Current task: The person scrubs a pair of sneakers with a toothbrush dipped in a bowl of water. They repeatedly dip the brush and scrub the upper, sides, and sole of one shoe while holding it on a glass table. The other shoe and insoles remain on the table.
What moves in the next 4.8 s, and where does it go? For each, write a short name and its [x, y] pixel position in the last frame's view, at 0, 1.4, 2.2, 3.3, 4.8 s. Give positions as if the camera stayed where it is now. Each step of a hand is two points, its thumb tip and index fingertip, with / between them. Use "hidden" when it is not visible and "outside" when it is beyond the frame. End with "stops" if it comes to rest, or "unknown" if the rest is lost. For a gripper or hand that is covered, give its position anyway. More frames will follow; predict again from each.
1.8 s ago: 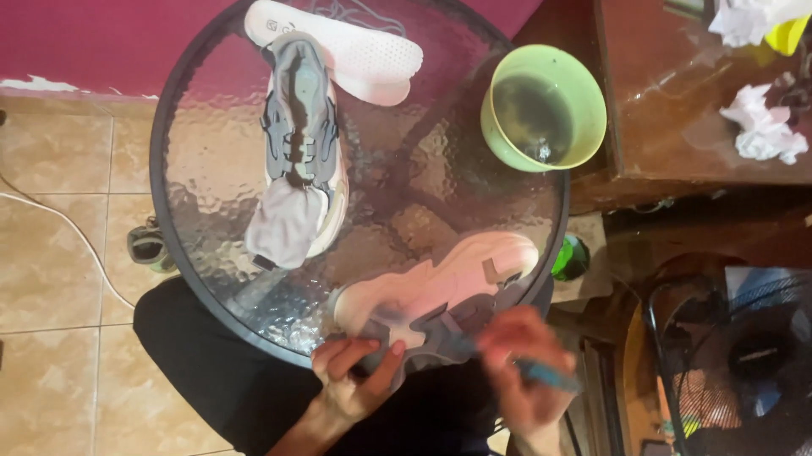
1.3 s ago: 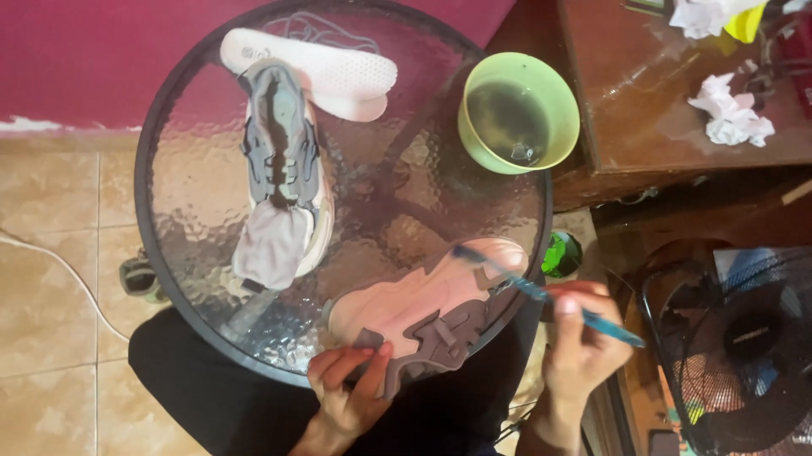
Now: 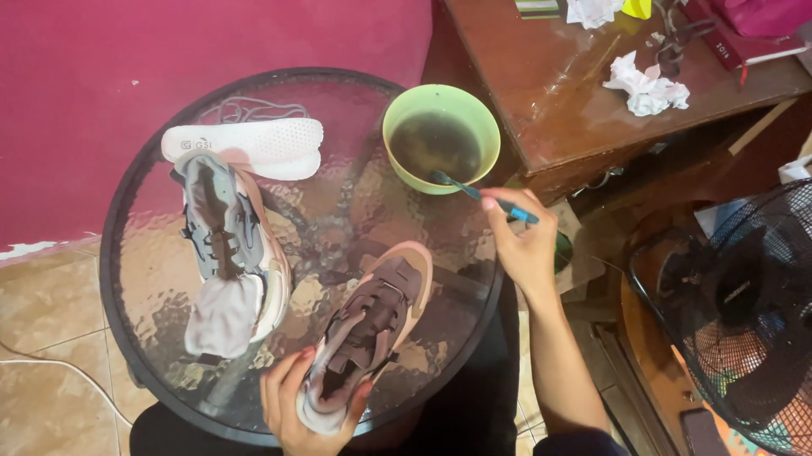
grey and pink sneaker: [368, 334] [349, 328] [348, 329] [337, 312] [335, 316]
blue toothbrush: [485, 199] [498, 201] [496, 208] [439, 339] [410, 345]
left hand: [368, 380]/[310, 354] [297, 356]/[280, 328] [283, 358]/[272, 319] [284, 350]/[282, 329] [278, 356]/[282, 325]
right hand: [488, 199]/[481, 195] [508, 234]/[512, 209] [507, 239]/[507, 215] [443, 343]/[439, 342] [429, 363]/[426, 347]

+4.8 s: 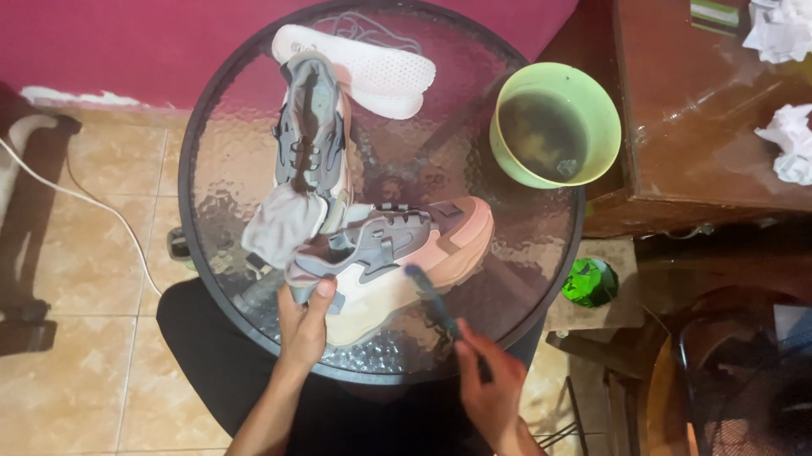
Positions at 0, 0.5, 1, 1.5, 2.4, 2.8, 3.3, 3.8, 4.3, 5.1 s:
blue toothbrush: [448, 322] [411, 350] [459, 338] [441, 343] [423, 351] [455, 325] [567, 267] [576, 162] [582, 166] [569, 182]
left hand: [328, 282]/[336, 253] [327, 282]/[335, 252] [326, 284]/[335, 253] [327, 282]/[338, 264] [329, 281]/[341, 280] [329, 281]/[340, 266] [330, 279]/[338, 264] [331, 280]/[335, 250] stops
right hand: [461, 346]/[463, 329] [434, 375]/[431, 352] [472, 363]/[476, 343] [453, 368]/[452, 347] [436, 375]/[436, 354] [470, 349]/[471, 333] [575, 297]/[572, 294] [578, 161]/[570, 155] [589, 192]/[590, 169] [575, 212]/[578, 188]

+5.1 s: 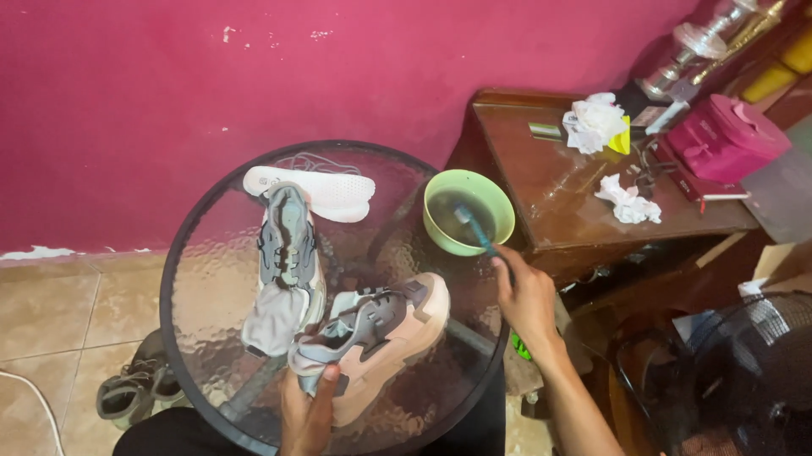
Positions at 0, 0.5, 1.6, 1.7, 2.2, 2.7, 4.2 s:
grey and pink sneaker: [372, 339] [368, 336] [365, 333] [365, 334] [362, 333] [355, 338] [367, 336]
blue toothbrush: [486, 243] [491, 249] [428, 378] [405, 410] [413, 402] [415, 408] [438, 393]
left hand: [332, 365]/[321, 336] [319, 362]/[316, 339] [312, 361]/[316, 335] [312, 360]/[319, 335] [311, 363]/[319, 335] [304, 364]/[315, 333] [320, 368]/[318, 334]
right hand: [496, 262]/[493, 246] [501, 268]/[497, 255] [442, 397]/[440, 389] [424, 426]/[420, 415] [433, 420]/[429, 420] [430, 428]/[429, 423] [455, 412]/[455, 405]

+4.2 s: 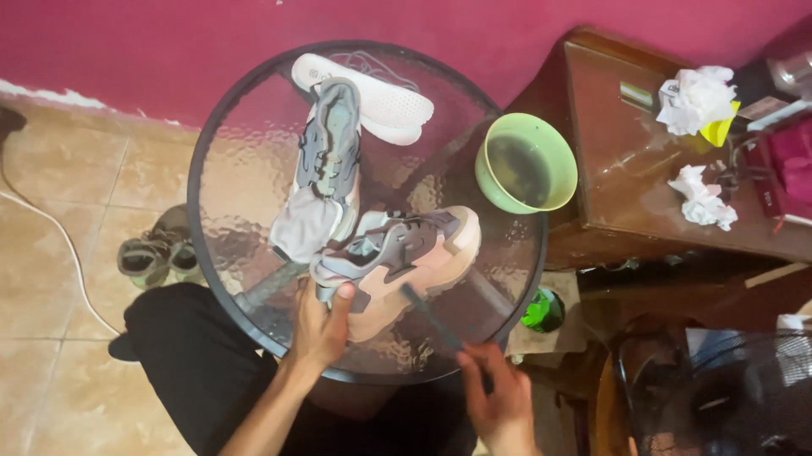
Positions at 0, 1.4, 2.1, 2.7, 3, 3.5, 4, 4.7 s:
blue toothbrush: [450, 338] [522, 298] [504, 308] [495, 310] [480, 317] [430, 342] [422, 349] [462, 309]
right hand: [463, 361]/[464, 354] [525, 316]/[527, 305] [511, 328]/[512, 307] [499, 330]/[499, 306] [490, 338]/[485, 317] [440, 355]/[434, 357] [441, 360]/[435, 352] [473, 325]/[456, 324]

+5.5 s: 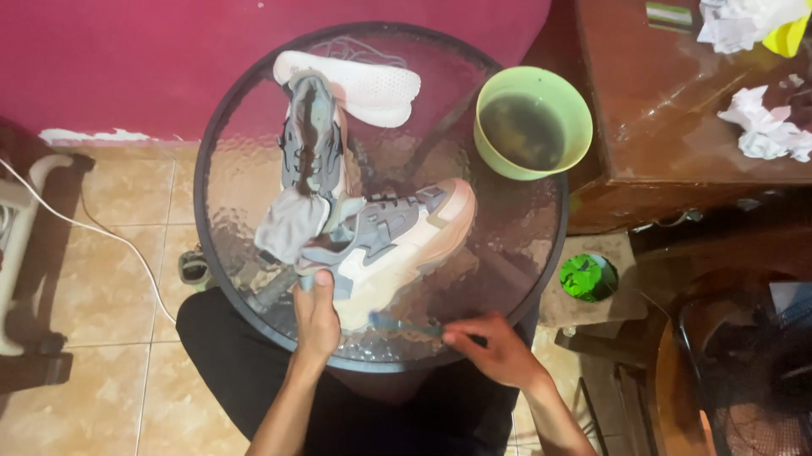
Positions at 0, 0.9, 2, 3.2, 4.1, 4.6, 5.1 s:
blue toothbrush: [430, 331] [425, 326] [417, 308] [428, 290] [428, 283] [441, 277] [412, 304]
left hand: [322, 273]/[349, 263] [314, 273]/[329, 242] [312, 281]/[338, 243] [314, 277]/[342, 246] stops
right hand: [444, 338]/[442, 344] [437, 332]/[435, 335] [432, 322]/[419, 323] [441, 302]/[439, 302] [440, 292]/[439, 282] [450, 290]/[453, 279] [426, 316]/[422, 303]

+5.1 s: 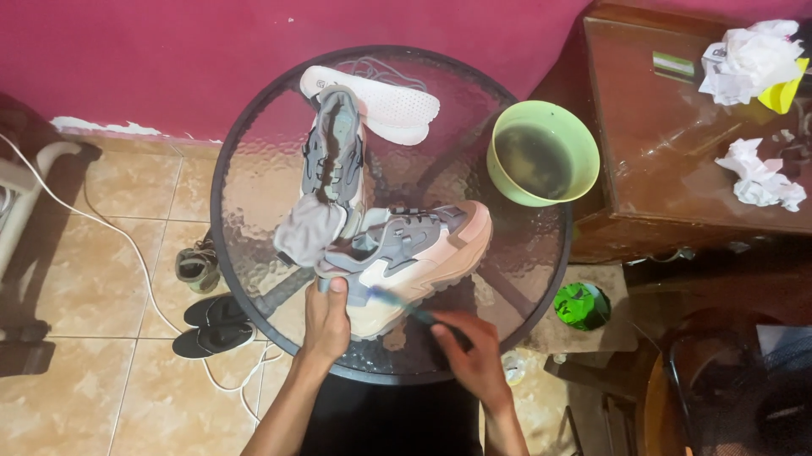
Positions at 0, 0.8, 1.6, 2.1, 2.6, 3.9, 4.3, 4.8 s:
blue toothbrush: [420, 315] [438, 299] [421, 318] [417, 323] [420, 316] [408, 328] [440, 300] [436, 301]
left hand: [337, 279]/[362, 252] [335, 281]/[357, 254] [332, 278]/[355, 252] [330, 275]/[354, 254] [331, 275]/[355, 258] [330, 276]/[357, 271] [331, 276]/[357, 268] [331, 278]/[356, 256]
right hand: [434, 328]/[430, 315] [447, 312]/[444, 302] [433, 325]/[429, 312] [428, 334]/[426, 322] [434, 333]/[433, 318] [421, 341]/[420, 324] [451, 316]/[451, 306] [443, 319]/[444, 308]

